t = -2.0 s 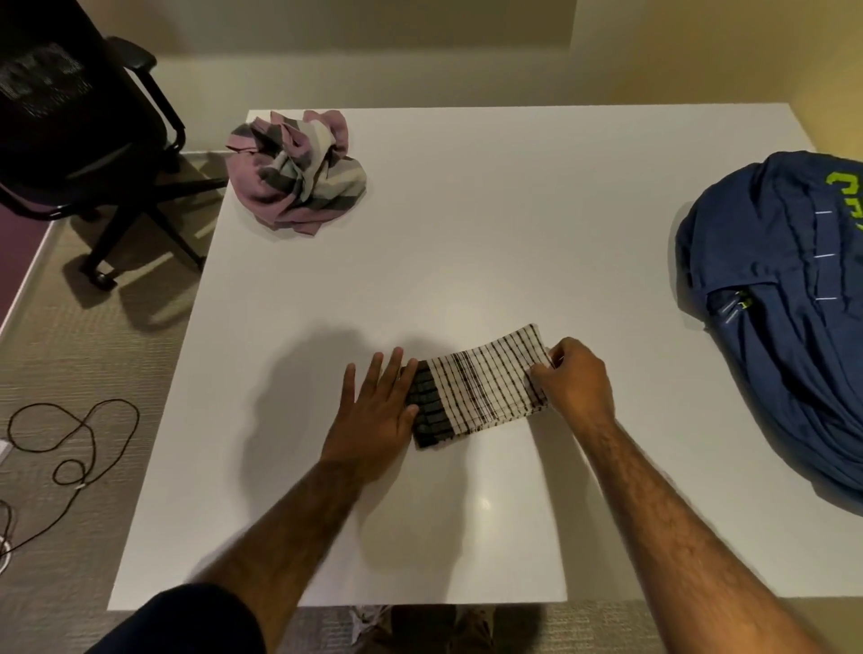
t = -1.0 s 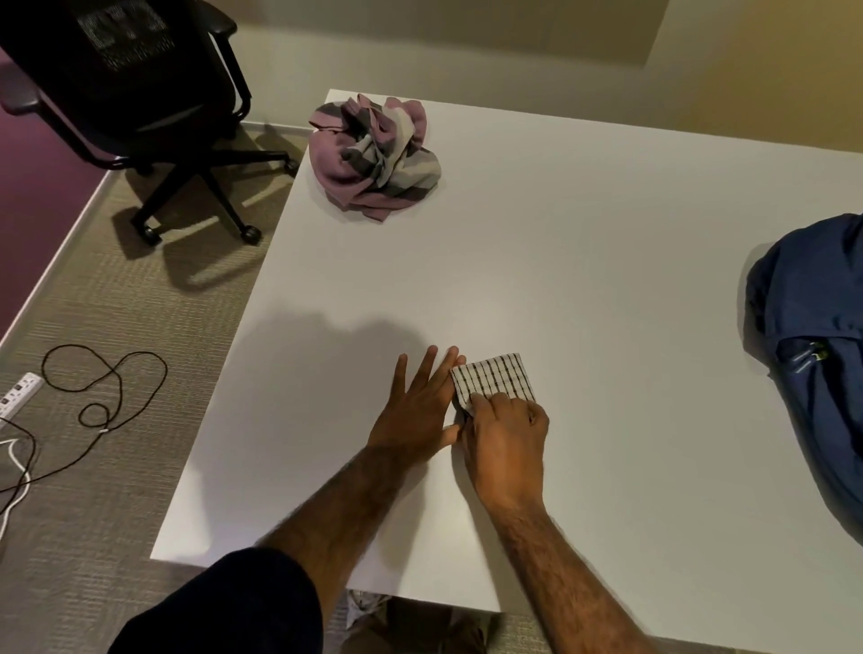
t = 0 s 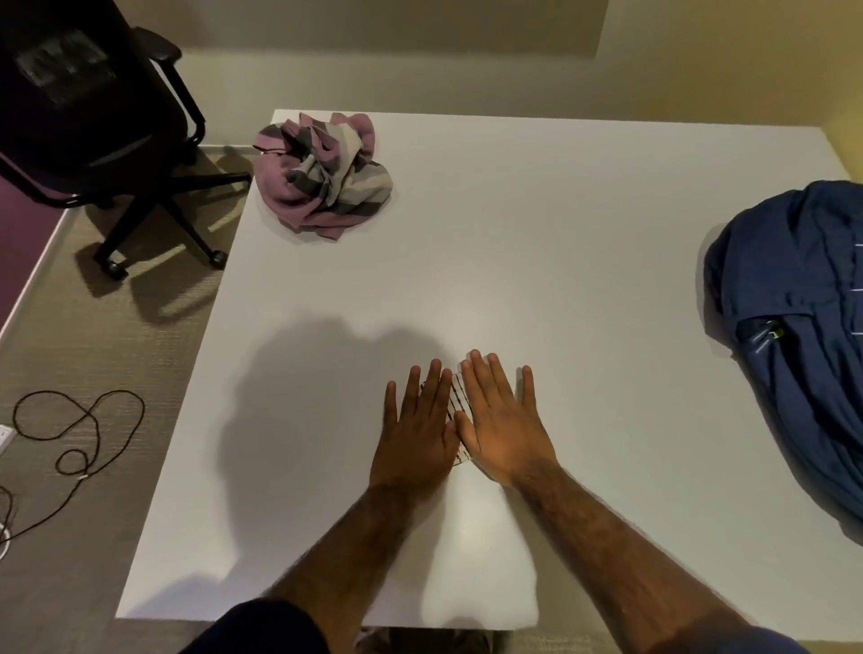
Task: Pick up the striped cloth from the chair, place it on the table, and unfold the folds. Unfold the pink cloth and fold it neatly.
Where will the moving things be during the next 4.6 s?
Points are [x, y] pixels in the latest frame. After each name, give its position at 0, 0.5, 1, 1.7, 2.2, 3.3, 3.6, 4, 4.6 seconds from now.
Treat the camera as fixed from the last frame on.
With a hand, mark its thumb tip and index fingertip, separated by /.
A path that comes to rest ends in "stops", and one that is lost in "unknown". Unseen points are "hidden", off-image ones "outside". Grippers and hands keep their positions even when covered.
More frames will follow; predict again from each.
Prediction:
black and white striped cloth: [458, 405] [459, 403] [464, 408] [514, 343] [609, 240] [653, 160] [662, 164] stops
left hand: [455, 417]/[441, 373] [457, 417]/[441, 373] [451, 432]/[441, 381] [514, 349]/[501, 319] [604, 252]/[604, 211] [654, 176]/[646, 148] [572, 214]/[563, 181] [391, 219]/[369, 177] [356, 190]/[352, 156]
right hand: [463, 408]/[472, 363] [460, 407]/[469, 361] [469, 408]/[476, 377] [535, 310]/[535, 294] [592, 271]/[612, 232] [649, 178]/[669, 151] [622, 199]/[643, 161] [509, 239]/[517, 206] [464, 261]/[464, 233]

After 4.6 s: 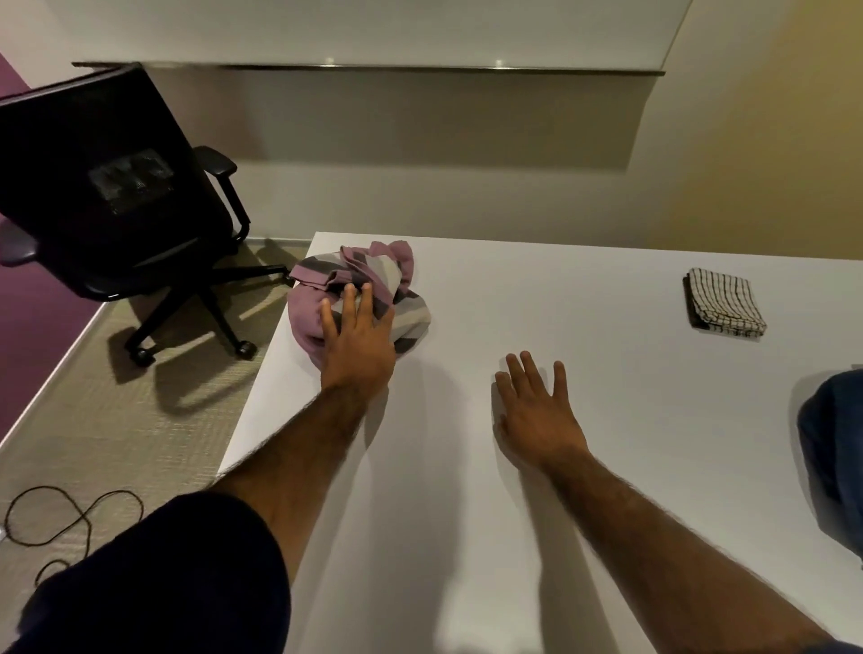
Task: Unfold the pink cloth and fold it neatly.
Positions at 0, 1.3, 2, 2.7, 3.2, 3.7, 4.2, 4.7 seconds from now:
pink T-shirt with grey stripes: [357, 294] [611, 453] [541, 483] [537, 455] [528, 437] [544, 453] [553, 450] [557, 475]
left hand: [392, 336]/[390, 300] [519, 432]/[501, 387] [354, 463]/[357, 467] [344, 328]/[348, 325] [440, 470]/[399, 432] [398, 530]/[353, 483] [375, 530]/[388, 479] outside/[390, 635]
right hand: [510, 417]/[509, 381] [726, 478]/[738, 446] [745, 495]/[745, 488] [733, 341]/[728, 334] [659, 479]/[689, 442] [713, 518]/[719, 480] [731, 641]/[696, 584] outside

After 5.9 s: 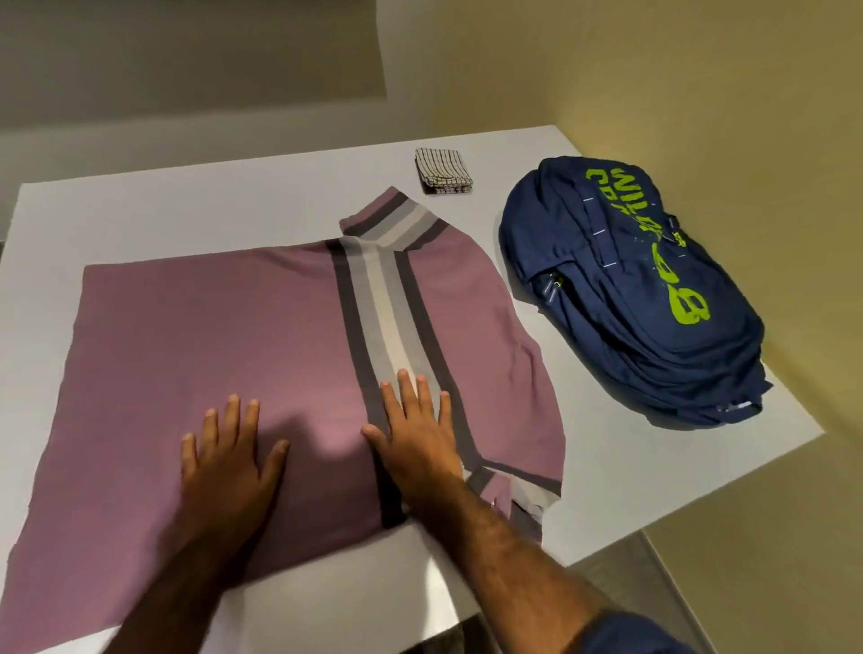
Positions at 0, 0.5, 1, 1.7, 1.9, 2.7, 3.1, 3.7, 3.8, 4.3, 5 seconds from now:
pink T-shirt with grey stripes: [317, 398] [314, 389] [315, 388] [305, 388] [317, 377] [317, 352] [318, 337] [305, 338] [301, 333] [301, 334] [282, 351]
left hand: [274, 449]/[247, 416] [226, 445]/[190, 417] [216, 447]/[192, 417] [152, 387]/[114, 376] [236, 328]/[223, 304] [178, 277]/[135, 264] [298, 285]/[282, 256] [183, 281]/[145, 267] [181, 288]/[143, 272] [170, 317]/[142, 296] [227, 374]/[207, 346]
right hand: [382, 417]/[404, 373] [480, 383]/[515, 356] [336, 424]/[352, 378] [399, 315]/[419, 284] [407, 266]/[422, 254] [391, 211]/[412, 194] [304, 266]/[312, 240] [417, 209]/[435, 193] [410, 219]/[431, 201] [401, 241]/[428, 226] [465, 343]/[466, 330]

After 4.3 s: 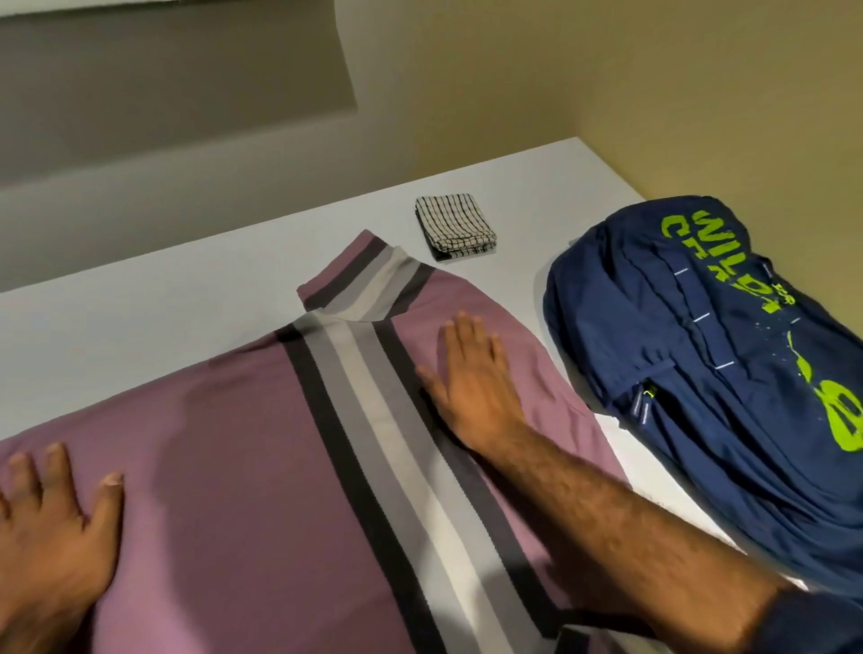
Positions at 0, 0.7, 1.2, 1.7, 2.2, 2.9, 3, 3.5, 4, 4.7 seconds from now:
pink T-shirt with grey stripes: [297, 506] [272, 592] outside outside outside outside outside [346, 641] [339, 607] [319, 593]
left hand: [107, 498]/[65, 467] [191, 644]/[156, 581] outside outside outside outside outside outside outside outside
right hand: [424, 363]/[455, 323] [545, 526]/[535, 487] outside outside outside outside outside outside/[646, 592] outside/[407, 587] outside/[403, 589]

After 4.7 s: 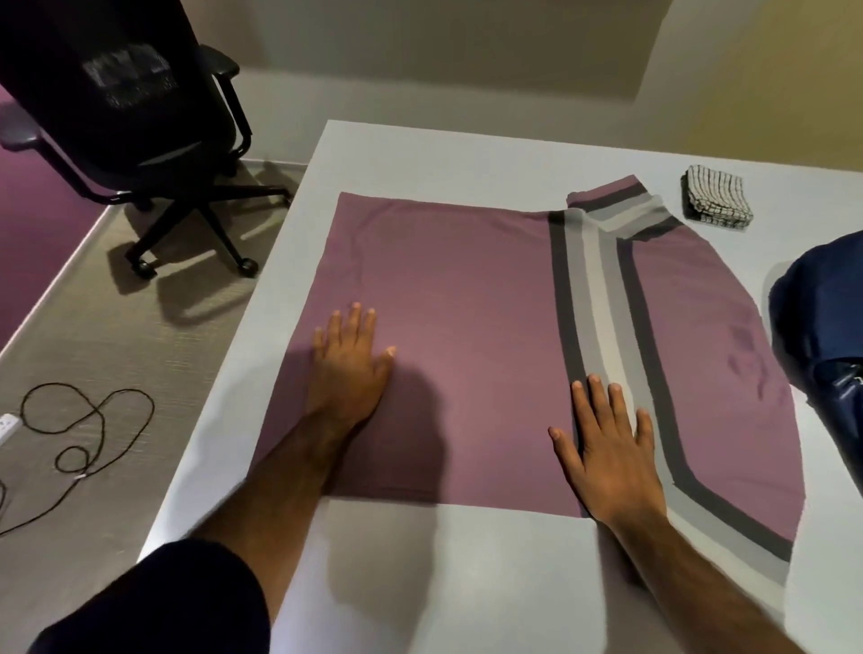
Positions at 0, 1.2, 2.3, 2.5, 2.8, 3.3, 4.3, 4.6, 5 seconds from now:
pink T-shirt with grey stripes: [533, 351] [509, 324] [501, 343] [498, 344] [506, 341] [501, 354] [518, 333] [517, 346] [503, 347]
left hand: [377, 351]/[356, 320] [530, 379]/[534, 337] [432, 346]/[399, 313] [432, 345]/[400, 316] [433, 341]/[403, 311] [487, 290]/[488, 248] [442, 243]/[425, 214] [375, 258]/[339, 245] [434, 373]/[415, 333]
right hand: [557, 428]/[584, 382] [544, 384]/[560, 346] [684, 286]/[711, 283] [631, 280]/[650, 256] [645, 267]/[674, 251] [525, 294]/[534, 264] [549, 245]/[580, 232] [643, 280]/[688, 284] [597, 382]/[632, 353]

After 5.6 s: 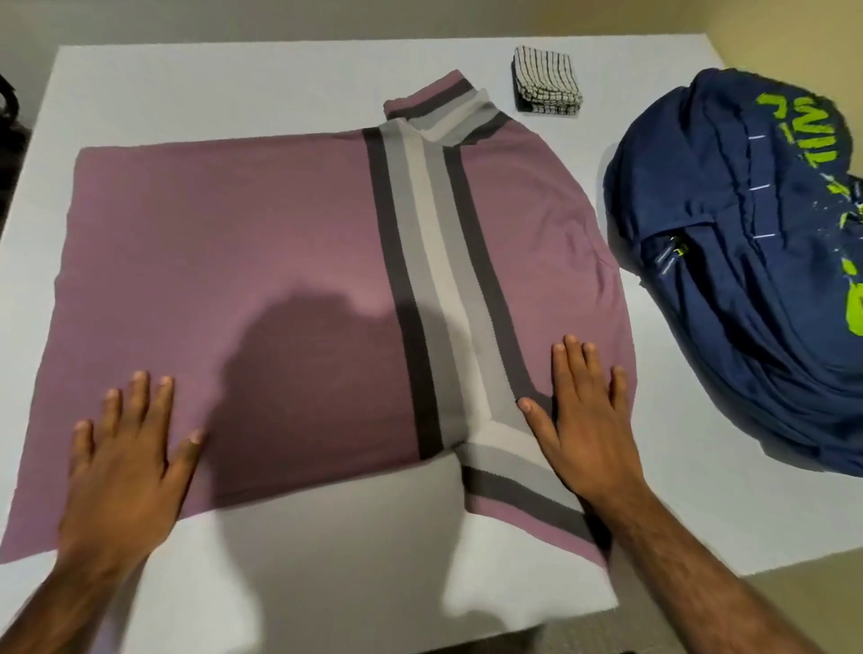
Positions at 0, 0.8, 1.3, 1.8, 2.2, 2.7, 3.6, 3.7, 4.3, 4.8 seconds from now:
pink T-shirt with grey stripes: [344, 303] [346, 303] [357, 306] [348, 288] [349, 253] [357, 253] [357, 255] [355, 253] [381, 241] [381, 242]
left hand: [185, 433]/[148, 388] [45, 558]/[55, 512] outside/[15, 570] outside outside [28, 264]/[27, 268] [298, 301]/[289, 263] [260, 304]/[244, 267] [45, 333]/[14, 306] [85, 316]/[66, 274]
right hand: [532, 397]/[566, 347] [624, 575]/[592, 515] [612, 568]/[587, 541] [658, 401]/[648, 387] [614, 202]/[613, 218] [533, 145]/[531, 150] [388, 304]/[410, 257] [421, 298]/[438, 252] [497, 258]/[521, 234] [212, 316]/[233, 267]

